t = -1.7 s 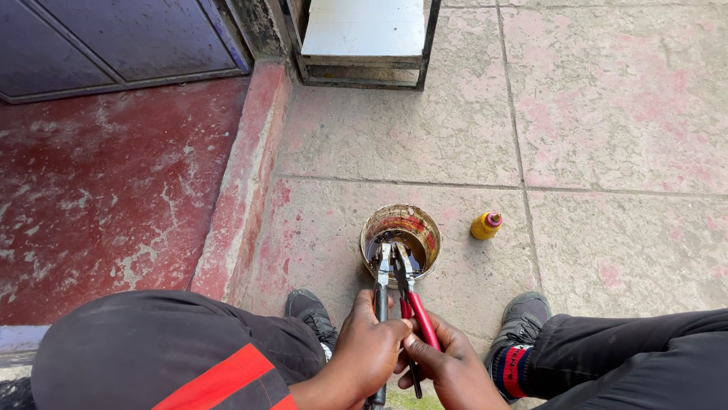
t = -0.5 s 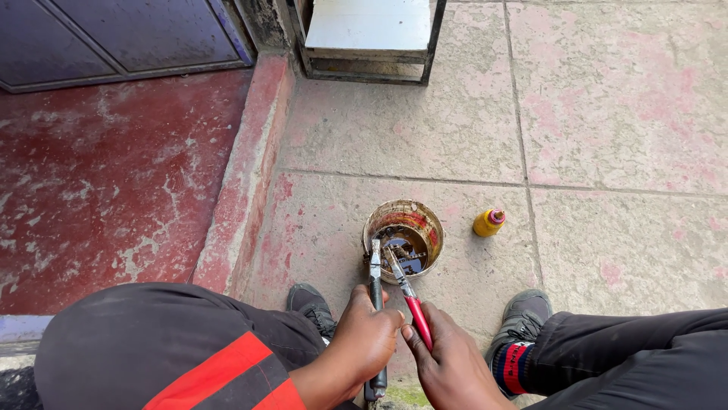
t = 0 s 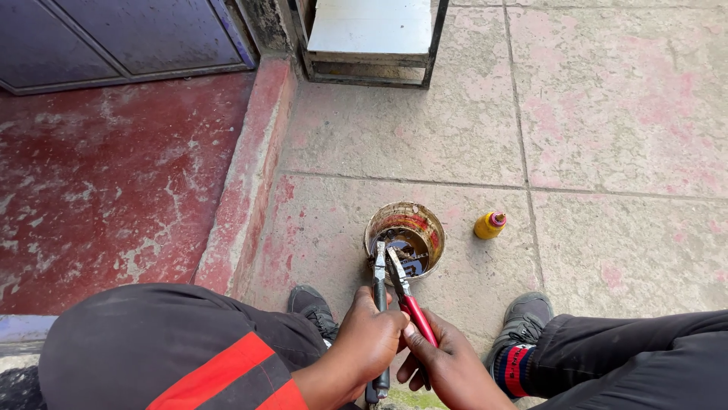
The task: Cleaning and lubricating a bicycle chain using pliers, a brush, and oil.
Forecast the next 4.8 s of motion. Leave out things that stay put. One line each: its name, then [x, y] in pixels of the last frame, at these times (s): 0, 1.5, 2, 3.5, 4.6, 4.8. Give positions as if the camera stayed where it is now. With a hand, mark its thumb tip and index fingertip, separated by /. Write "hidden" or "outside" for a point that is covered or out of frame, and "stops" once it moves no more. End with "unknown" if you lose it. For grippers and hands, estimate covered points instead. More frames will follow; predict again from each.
large black and red pliers: [380, 302] [364, 273] [351, 248] [357, 265] [391, 266] [391, 268]
small red-handled pliers: [409, 302] [433, 292] stops
yellow oil bottle with red cap: [489, 225] [489, 225] [479, 213] [399, 167] [451, 170] [446, 171]
oily bicycle chain: [395, 248] [386, 231] [375, 206] [375, 216] [391, 219] [392, 221]
left hand: [399, 324]/[393, 301] [392, 286]/[384, 269] [377, 262]/[375, 249] [380, 275]/[375, 259] [415, 283]/[410, 261] [415, 284]/[412, 255]
right hand: [402, 330]/[390, 315] [445, 291]/[453, 294] [471, 235]/[502, 220] [463, 213]/[463, 140] [489, 219]/[496, 152] [483, 222]/[492, 156]

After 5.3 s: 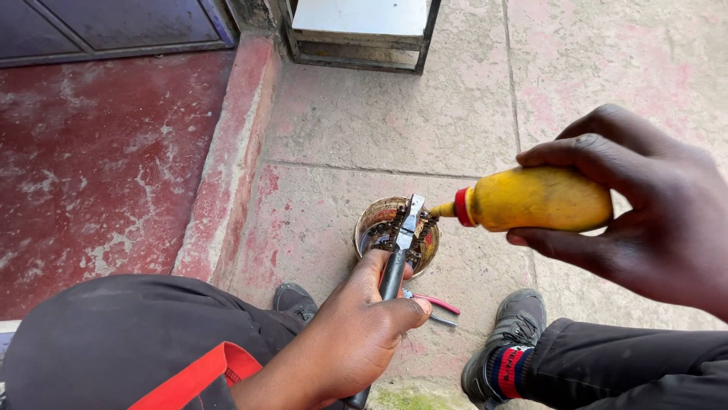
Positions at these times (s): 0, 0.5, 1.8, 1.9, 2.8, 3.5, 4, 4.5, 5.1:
large black and red pliers: [391, 279] [383, 275] [375, 263] stops
yellow oil bottle with red cap: [531, 200] [542, 198] [579, 172] [578, 172] [582, 172] [586, 171] [589, 170] stops
oily bicycle chain: [395, 225] [417, 219] stops
left hand: [424, 302]/[419, 264] [418, 298]/[411, 272] [406, 284]/[411, 263] [406, 283]/[411, 262] [405, 294]/[413, 270] [401, 294]/[408, 268] [397, 291]/[404, 265] [399, 288]/[406, 267] [402, 293]/[409, 270]
right hand: [508, 238]/[522, 164] [513, 238]/[529, 163] [533, 217]/[567, 126] [532, 218]/[568, 125] [538, 216]/[574, 123] stops

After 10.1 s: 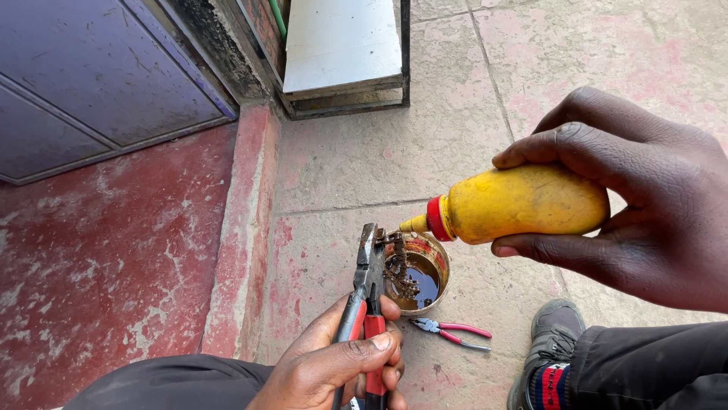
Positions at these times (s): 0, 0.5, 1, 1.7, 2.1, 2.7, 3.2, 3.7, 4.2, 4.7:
large black and red pliers: [362, 315] [363, 317] [364, 318] [363, 320] [357, 322] [362, 318] [355, 297] [354, 298] [357, 303] [359, 315]
small red-handled pliers: [448, 331] [448, 331] [448, 331] [448, 331] [448, 331] [448, 331] [448, 331] [448, 331] [443, 331] [434, 370]
yellow oil bottle with red cap: [518, 205] [517, 208] [517, 207] [512, 195] [524, 138] [522, 193] [499, 239] [500, 253] stops
oily bicycle chain: [399, 263] [402, 263] [403, 263] [400, 267] [397, 269] [396, 265] [384, 249] [383, 251] [384, 256] [382, 263]
left hand: [391, 344]/[397, 314] [392, 345]/[399, 314] [394, 345]/[399, 315] [389, 343]/[398, 317] [384, 346]/[393, 318] [389, 336]/[398, 316] [385, 312]/[389, 300] [384, 314]/[389, 297] [387, 317]/[390, 297] [391, 322]/[383, 306]
right hand: [491, 245]/[496, 166] [491, 251]/[496, 169] [491, 251]/[496, 169] [508, 231]/[504, 160] [538, 138]/[520, 116] [522, 200]/[525, 178] [500, 251]/[509, 231] [502, 290]/[514, 299] [443, 330]/[458, 325] [462, 369]/[466, 355]

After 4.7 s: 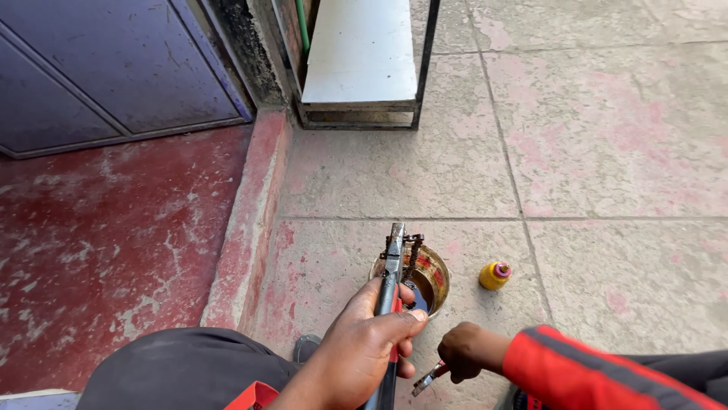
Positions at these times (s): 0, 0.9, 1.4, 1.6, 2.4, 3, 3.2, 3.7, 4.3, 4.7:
small red-handled pliers: [436, 372] outside [560, 346] [607, 339] outside [561, 405] [566, 407] [563, 406] [562, 406] [523, 379]
left hand: [421, 312]/[410, 300] [412, 319]/[410, 305] [412, 316]/[411, 299] [411, 317]/[410, 301] [416, 325]/[414, 308] [417, 326]/[414, 310] [414, 325]/[411, 309] [414, 326]/[411, 310] [414, 326]/[412, 312] [417, 321]/[412, 306]
right hand: [456, 378]/[459, 365] outside/[565, 408] [537, 392]/[571, 406] outside outside outside outside outside outside [535, 409]/[538, 400]

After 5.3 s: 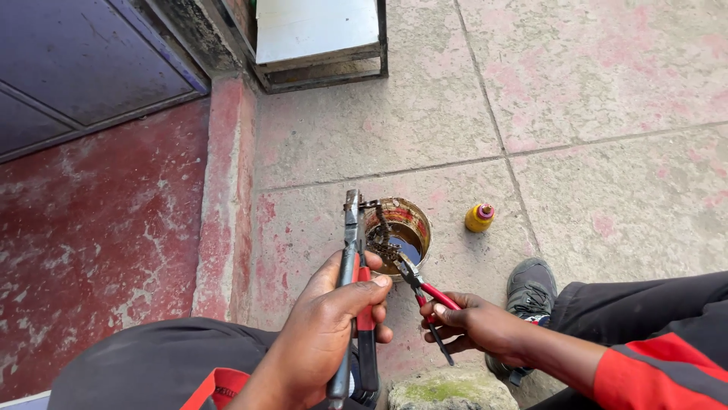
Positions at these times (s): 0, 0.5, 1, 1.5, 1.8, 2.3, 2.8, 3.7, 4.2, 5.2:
large black and red pliers: [354, 279] [356, 282] [356, 282] [358, 285] [352, 282] [356, 283] [350, 281] [349, 281] [331, 275] [327, 275]
small red-handled pliers: [424, 293] [412, 283] [412, 284] [412, 282] [414, 281] [414, 280] [403, 283] [406, 281] [413, 274] [413, 270]
oily bicycle chain: [383, 230] [385, 228] [381, 229] [388, 227] [389, 223] [383, 227] [381, 226] [383, 225] [374, 217] [369, 214]
left hand: [384, 280]/[381, 265] [386, 282]/[386, 267] [384, 282]/[385, 268] [388, 285]/[386, 270] [381, 284]/[380, 267] [385, 283]/[382, 270] [378, 283]/[380, 268] [380, 282]/[378, 266] [360, 273]/[357, 257] [357, 274]/[353, 259]
right hand: [435, 310]/[423, 312] [421, 301]/[408, 299] [419, 298]/[410, 303] [418, 293]/[415, 304] [420, 294]/[422, 303] [418, 293]/[419, 305] [412, 299]/[406, 308] [413, 290]/[418, 308] [419, 286]/[425, 298] [416, 285]/[420, 301]

